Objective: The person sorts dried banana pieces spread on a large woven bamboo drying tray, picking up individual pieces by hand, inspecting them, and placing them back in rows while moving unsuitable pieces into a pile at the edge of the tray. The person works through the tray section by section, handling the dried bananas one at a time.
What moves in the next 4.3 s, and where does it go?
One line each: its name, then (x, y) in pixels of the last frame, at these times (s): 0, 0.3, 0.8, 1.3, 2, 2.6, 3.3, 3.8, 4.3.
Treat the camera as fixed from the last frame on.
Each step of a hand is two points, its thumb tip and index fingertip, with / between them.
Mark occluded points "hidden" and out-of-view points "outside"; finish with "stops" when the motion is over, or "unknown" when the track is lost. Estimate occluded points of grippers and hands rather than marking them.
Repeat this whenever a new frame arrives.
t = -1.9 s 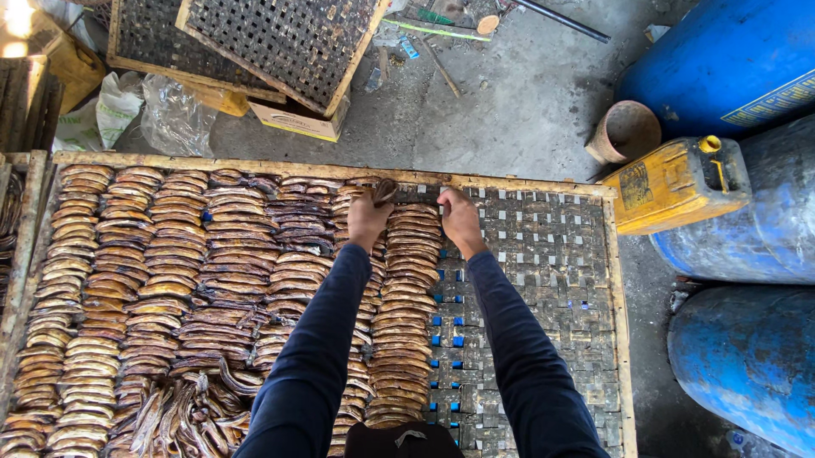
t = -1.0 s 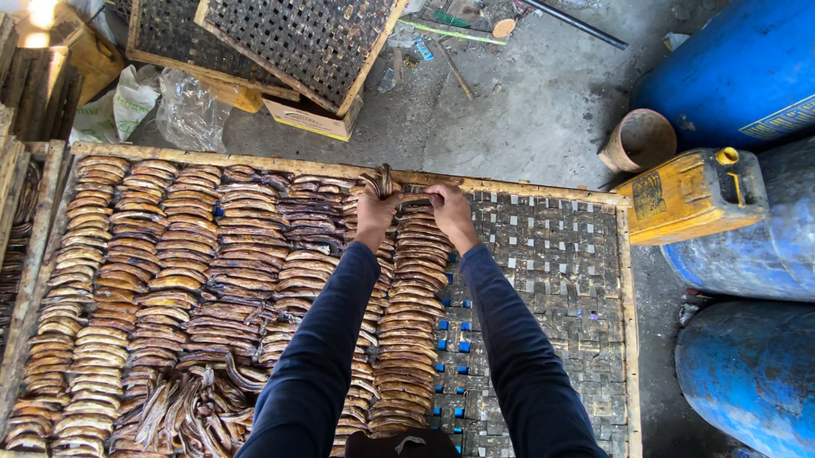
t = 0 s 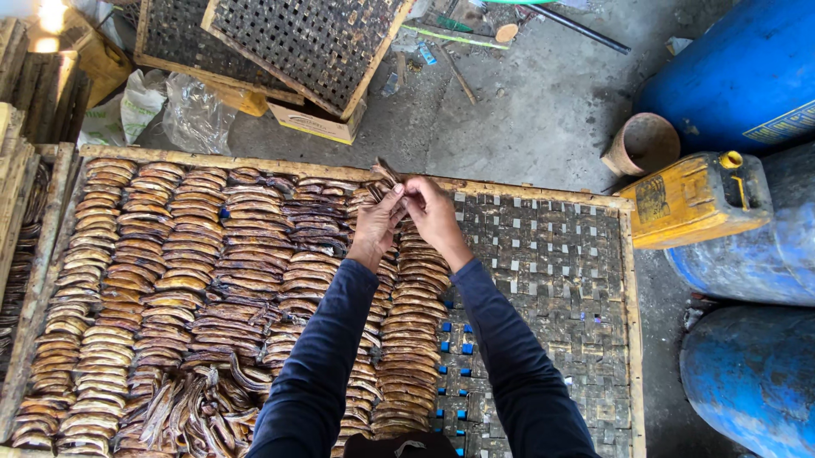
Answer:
small bunch of dried banana strips: (385, 178) (378, 186) (391, 189) (379, 184) (388, 189) (375, 182) (397, 181) (369, 193) (385, 347)
dried banana strip: hidden hidden (429, 175) (415, 194) (426, 203) hidden hidden hidden hidden
dried banana strip: hidden hidden hidden hidden hidden (434, 172) (422, 193) (425, 192) hidden
left hand: (398, 188)/(396, 186) (407, 193)/(400, 191) (417, 198)/(411, 192) (405, 194)/(391, 190) (406, 204)/(388, 197) (385, 184)/(386, 186) (409, 191)/(400, 187) (382, 188)/(377, 189) (395, 358)/(406, 344)
right hand: (402, 198)/(407, 185) (408, 201)/(411, 194) (427, 186)/(428, 186) (417, 195)/(417, 191) (456, 204)/(448, 198) (438, 181)/(435, 180) (438, 198)/(434, 192) (456, 201)/(455, 194) (404, 365)/(399, 344)

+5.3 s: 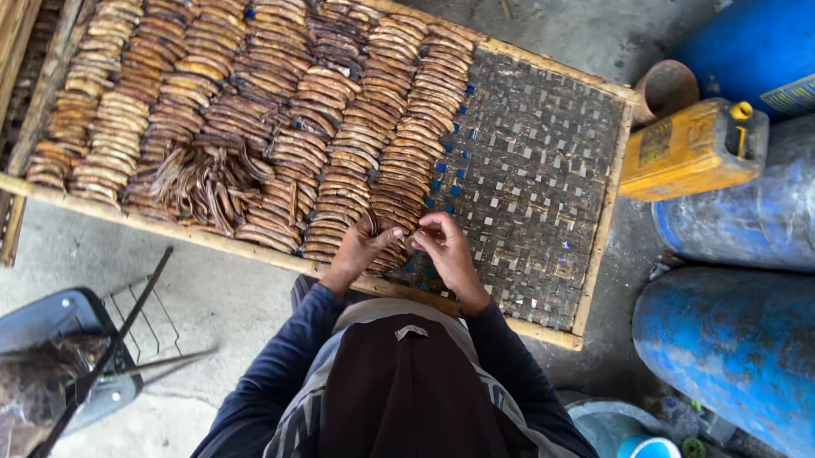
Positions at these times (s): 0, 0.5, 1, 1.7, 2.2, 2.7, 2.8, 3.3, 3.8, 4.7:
small bunch of dried banana strips: (373, 225) (376, 258) (371, 261) (395, 251) (400, 248) (401, 253) (399, 254) hidden hidden hidden
dried banana strip: (407, 239) (404, 273) (404, 278) hidden hidden hidden hidden hidden hidden hidden
dried banana strip: hidden hidden hidden hidden hidden (421, 258) (417, 263) (410, 272) (410, 272) hidden
dried banana strip: hidden hidden hidden hidden hidden hidden hidden (426, 243) (407, 258) (423, 264)
left hand: (396, 229)/(400, 226) (395, 273)/(399, 261) (388, 275)/(386, 266) (381, 238)/(407, 229) (421, 255)/(418, 246) (411, 255)/(414, 250) (410, 256)/(412, 252) (418, 249)/(419, 235) (394, 249)/(392, 245) (397, 254)/(396, 246)
right hand: (419, 235)/(421, 225) (417, 271)/(418, 267) (423, 285)/(425, 281) (416, 274)/(422, 254) (431, 241)/(434, 230) (431, 261)/(430, 254) (431, 265)/(430, 259) (428, 249)/(430, 227) (422, 261)/(426, 254) (453, 240)/(456, 236)

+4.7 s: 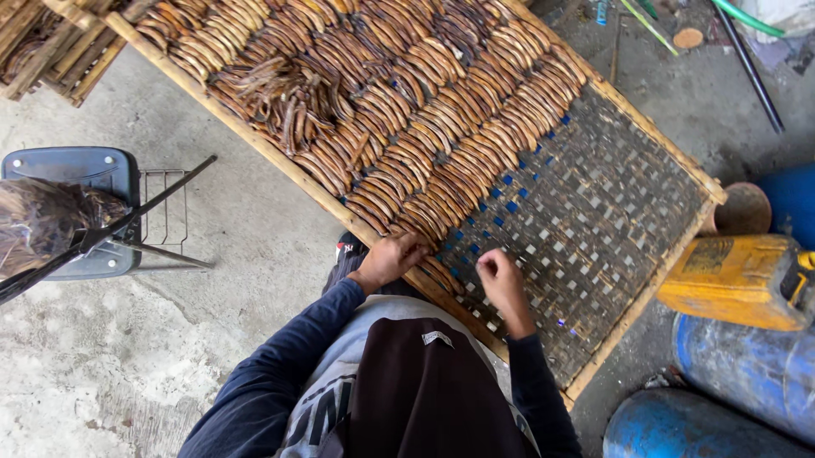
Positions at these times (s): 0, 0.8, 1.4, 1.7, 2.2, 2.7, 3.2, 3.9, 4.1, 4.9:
large handful of dried banana strips: hidden (324, 131) (336, 155) (336, 165) (373, 177) (397, 197) (385, 219) (405, 244) (411, 245) (416, 244)
dried banana strip: hidden hidden hidden hidden hidden (425, 205) (464, 230) (438, 259) (441, 263) hidden
left hand: (422, 249)/(424, 241) (327, 168)/(315, 148) (315, 163)/(361, 178) (305, 148)/(350, 163) (364, 163)/(383, 167) (408, 197)/(414, 189) (395, 213)/(402, 207) (414, 239)/(426, 242) (425, 243)/(432, 241) (427, 249)/(432, 241)
right hand: (478, 262)/(483, 260) (318, 135)/(333, 104) (332, 151)/(329, 123) (342, 167)/(333, 156) (396, 174)/(403, 165) (432, 215)/(433, 206) (468, 239)/(470, 233) (449, 269)/(452, 264) (453, 273)/(456, 270) (441, 256)/(443, 246)

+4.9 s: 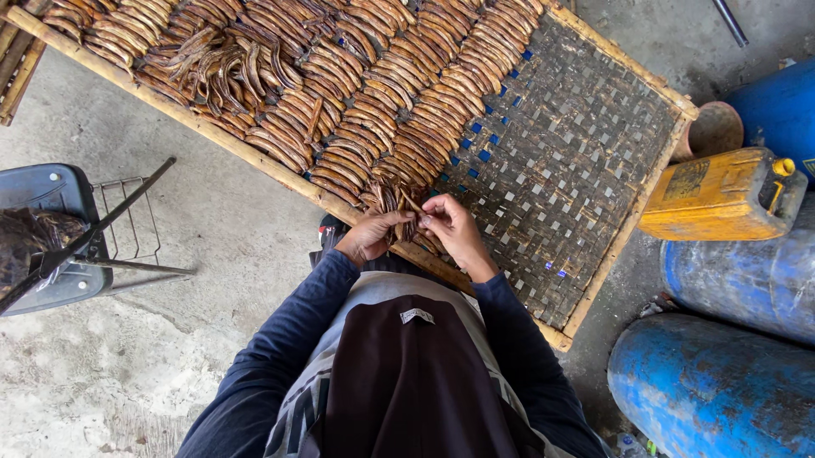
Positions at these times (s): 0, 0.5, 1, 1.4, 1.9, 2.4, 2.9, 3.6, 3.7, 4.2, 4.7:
large handful of dried banana strips: (396, 211) (372, 203) (384, 214) (392, 209) (399, 211) (395, 205) (373, 196) (393, 207) stops
dried banana strip: (414, 206) (468, 249) (433, 220) (427, 222) hidden hidden hidden hidden hidden hidden hidden
dried banana strip: hidden hidden hidden hidden hidden (428, 204) (448, 206) (435, 220) (440, 223) hidden hidden
left hand: (408, 215)/(412, 206) (385, 198)/(384, 190) (396, 209)/(399, 200) (404, 208)/(409, 201) (409, 207)/(414, 201) (409, 205)/(413, 195) (380, 185)/(387, 175) (399, 202)/(405, 200) stops
right hand: (424, 219)/(424, 209) (478, 239)/(471, 245) (435, 217)/(436, 200) (431, 218)/(432, 213) (419, 209)/(429, 194) (440, 203)/(442, 196) (452, 204)/(455, 198) (444, 212)/(442, 205) (450, 213)/(447, 206) (431, 218)/(426, 207) (448, 231)/(455, 223)

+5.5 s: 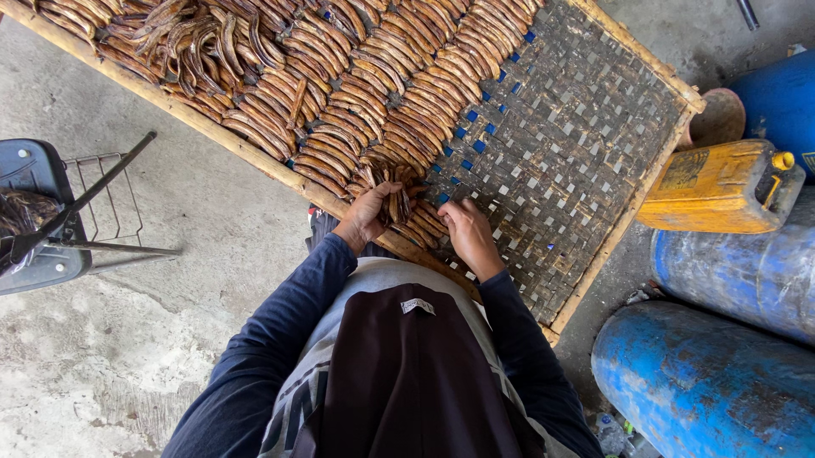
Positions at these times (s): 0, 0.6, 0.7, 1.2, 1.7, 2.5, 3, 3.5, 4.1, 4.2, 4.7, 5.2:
large handful of dried banana strips: (390, 191) (383, 187) (377, 183) (367, 184) (385, 192) (382, 193) (394, 191) (381, 185) (392, 193) stops
dried banana strip: hidden (417, 190) (428, 189) (425, 201) (432, 206) hidden hidden hidden hidden hidden hidden hidden
left hand: (396, 185)/(403, 187) (393, 181)/(401, 181) (383, 178)/(391, 175) (368, 171)/(380, 165) (389, 183)/(406, 188) (387, 184)/(398, 185) (400, 182)/(408, 186) (385, 174)/(398, 175) (398, 183)/(406, 187) stops
right hand: (446, 218)/(445, 215) (426, 188)/(430, 180) (438, 187)/(441, 181) (433, 212)/(437, 206) (448, 211)/(450, 208) (426, 202)/(430, 200) (453, 198)/(450, 196) (436, 207)/(439, 201) (426, 204)/(424, 196) (441, 202)/(434, 194) (435, 224)/(439, 219) (444, 229)/(448, 227)

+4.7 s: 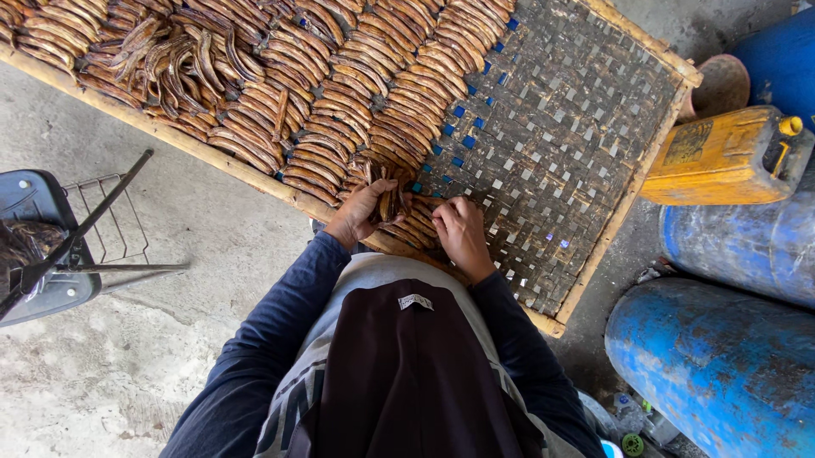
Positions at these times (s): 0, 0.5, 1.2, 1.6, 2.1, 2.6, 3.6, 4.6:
large handful of dried banana strips: (386, 192) (388, 191) (372, 186) (381, 190) (394, 194) (375, 179) (374, 151) (344, 153)
dried banana strip: hidden hidden hidden hidden (427, 201) (464, 179) (427, 188) (431, 193)
left hand: (392, 181)/(401, 185) (392, 181)/(399, 184) (375, 174)/(385, 174) (384, 180)/(399, 182) (394, 181)/(412, 177) (394, 179)/(390, 171) (400, 156)/(383, 139) (324, 132)/(361, 136)
right hand: (434, 220)/(438, 215) (443, 224)/(448, 222) (441, 209)/(442, 202) (447, 216)/(450, 212) (422, 207)/(431, 197) (455, 184)/(460, 168) (438, 192)/(439, 185) (448, 191)/(457, 185)

